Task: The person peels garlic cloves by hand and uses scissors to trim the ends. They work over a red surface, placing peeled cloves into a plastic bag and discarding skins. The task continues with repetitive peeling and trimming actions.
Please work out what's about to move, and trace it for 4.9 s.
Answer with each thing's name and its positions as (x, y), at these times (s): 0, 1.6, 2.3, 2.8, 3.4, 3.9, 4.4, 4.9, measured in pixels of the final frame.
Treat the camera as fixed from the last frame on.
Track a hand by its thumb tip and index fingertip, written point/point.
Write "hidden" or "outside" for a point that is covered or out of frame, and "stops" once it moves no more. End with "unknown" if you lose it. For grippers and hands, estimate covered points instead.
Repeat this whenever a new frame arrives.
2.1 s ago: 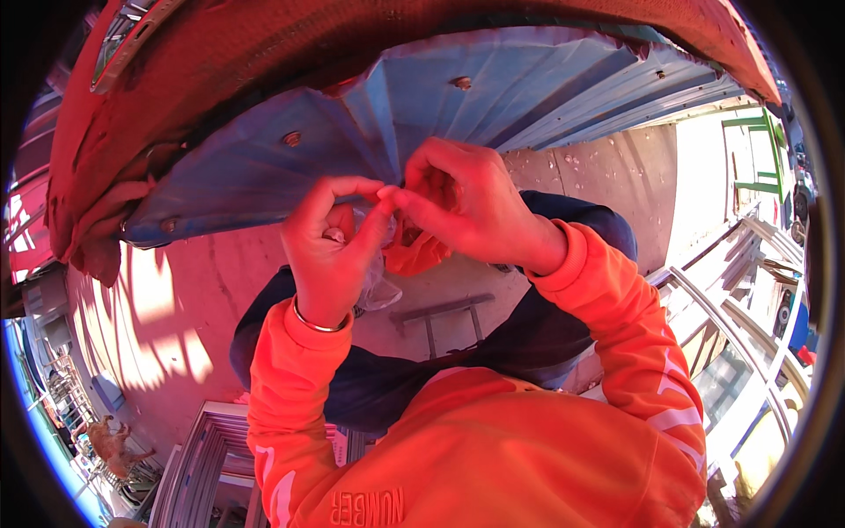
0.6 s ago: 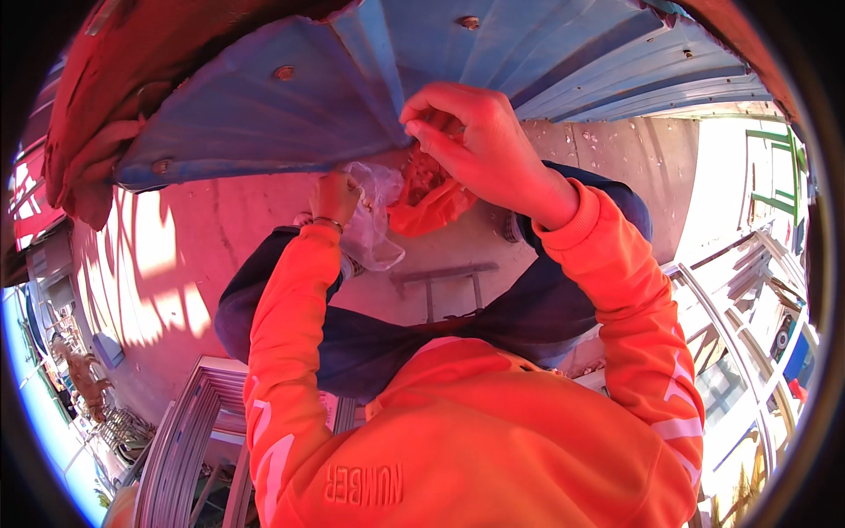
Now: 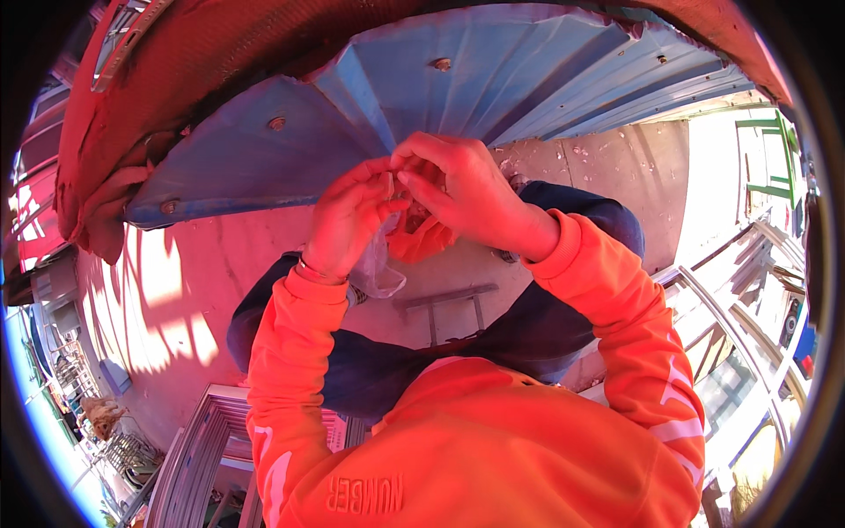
garlic clove: (395, 181) (392, 248) (464, 368) (454, 366) (432, 353) (425, 338) (414, 337) (398, 327)
left hand: (373, 177)/(397, 160) (392, 246)/(393, 206) (458, 360)/(467, 343) (454, 370)/(443, 345) (430, 357)/(422, 331) (426, 348)/(414, 326) (418, 348)/(402, 325) (390, 339)/(385, 311)
right hand: (406, 174)/(404, 162) (433, 253)/(423, 241) (480, 384)/(492, 380) (469, 375)/(483, 371) (452, 369)/(462, 361) (457, 347)/(461, 338) (456, 330)/(465, 328) (443, 342)/(443, 332)

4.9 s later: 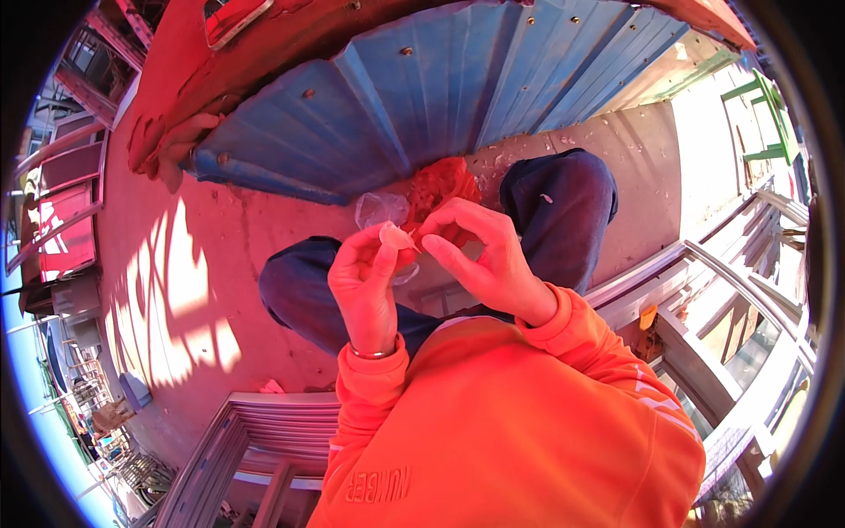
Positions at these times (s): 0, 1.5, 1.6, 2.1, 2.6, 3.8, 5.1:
garlic clove: (395, 236) (373, 222) (372, 223) (381, 190) (363, 120) (383, 145) (385, 153)
left hand: (388, 244)/(384, 225) (364, 229)/(370, 205) (361, 229)/(366, 206) (380, 202)/(373, 186) (360, 128)/(356, 112) (375, 141)/(383, 132) (371, 144)/(381, 144)
right hand: (431, 242)/(430, 234) (435, 177)/(438, 174) (436, 178)/(438, 174) (401, 180)/(401, 192) (379, 114)/(381, 124) (409, 127)/(411, 134) (397, 163)/(402, 151)

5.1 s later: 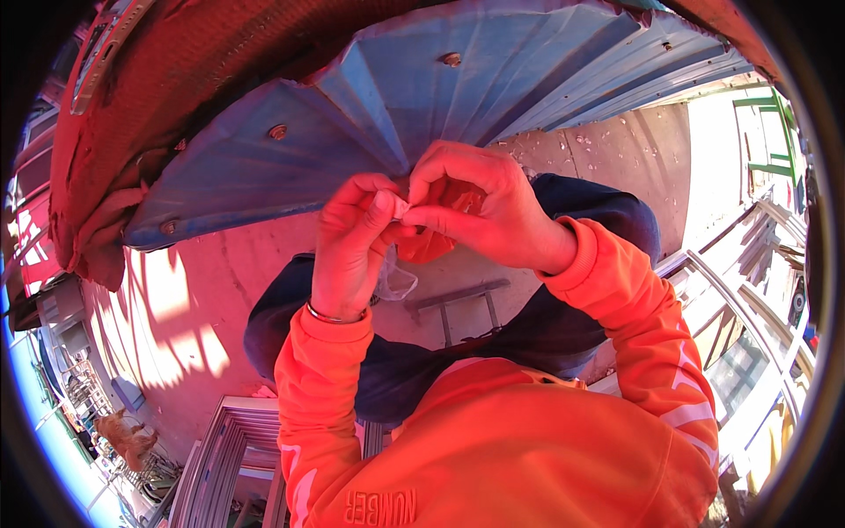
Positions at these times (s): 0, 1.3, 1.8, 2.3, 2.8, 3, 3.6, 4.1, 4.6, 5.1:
garlic clove: (399, 207) (404, 199) (410, 201) (381, 185) (393, 194) (397, 199) (407, 201) (402, 205) (363, 187) (387, 193)
left hand: (379, 192)/(391, 187) (386, 193)/(385, 198) (405, 203)/(411, 192) (373, 183)/(383, 175) (389, 200)/(397, 179) (394, 205)/(401, 187) (403, 211)/(409, 195) (397, 205)/(404, 189) (355, 186)/(366, 160) (383, 196)/(378, 177)
right hand: (416, 222)/(424, 207) (426, 211)/(434, 200) (429, 201)/(423, 192) (423, 221)/(418, 216) (425, 193)/(407, 172) (423, 212)/(402, 188) (421, 214)/(418, 199) (427, 205)/(423, 199) (435, 184)/(431, 176) (404, 208)/(399, 189)

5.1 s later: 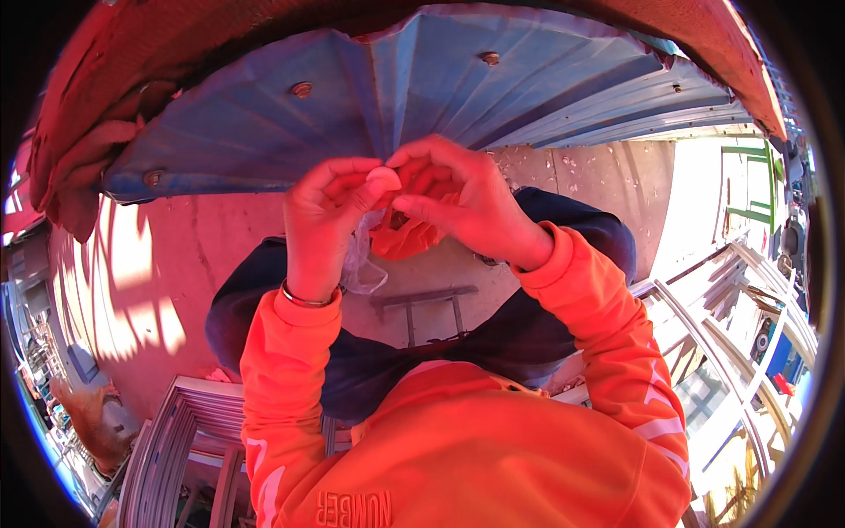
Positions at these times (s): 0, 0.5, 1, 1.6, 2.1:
left hand: (380, 182)/(376, 162) (378, 185)/(376, 166) (338, 218)/(336, 217) (406, 192)/(393, 194) (432, 196)/(421, 195)
right hand: (401, 197)/(398, 177) (403, 180)/(400, 181) (411, 157)/(407, 163) (449, 130)/(463, 127) unknown

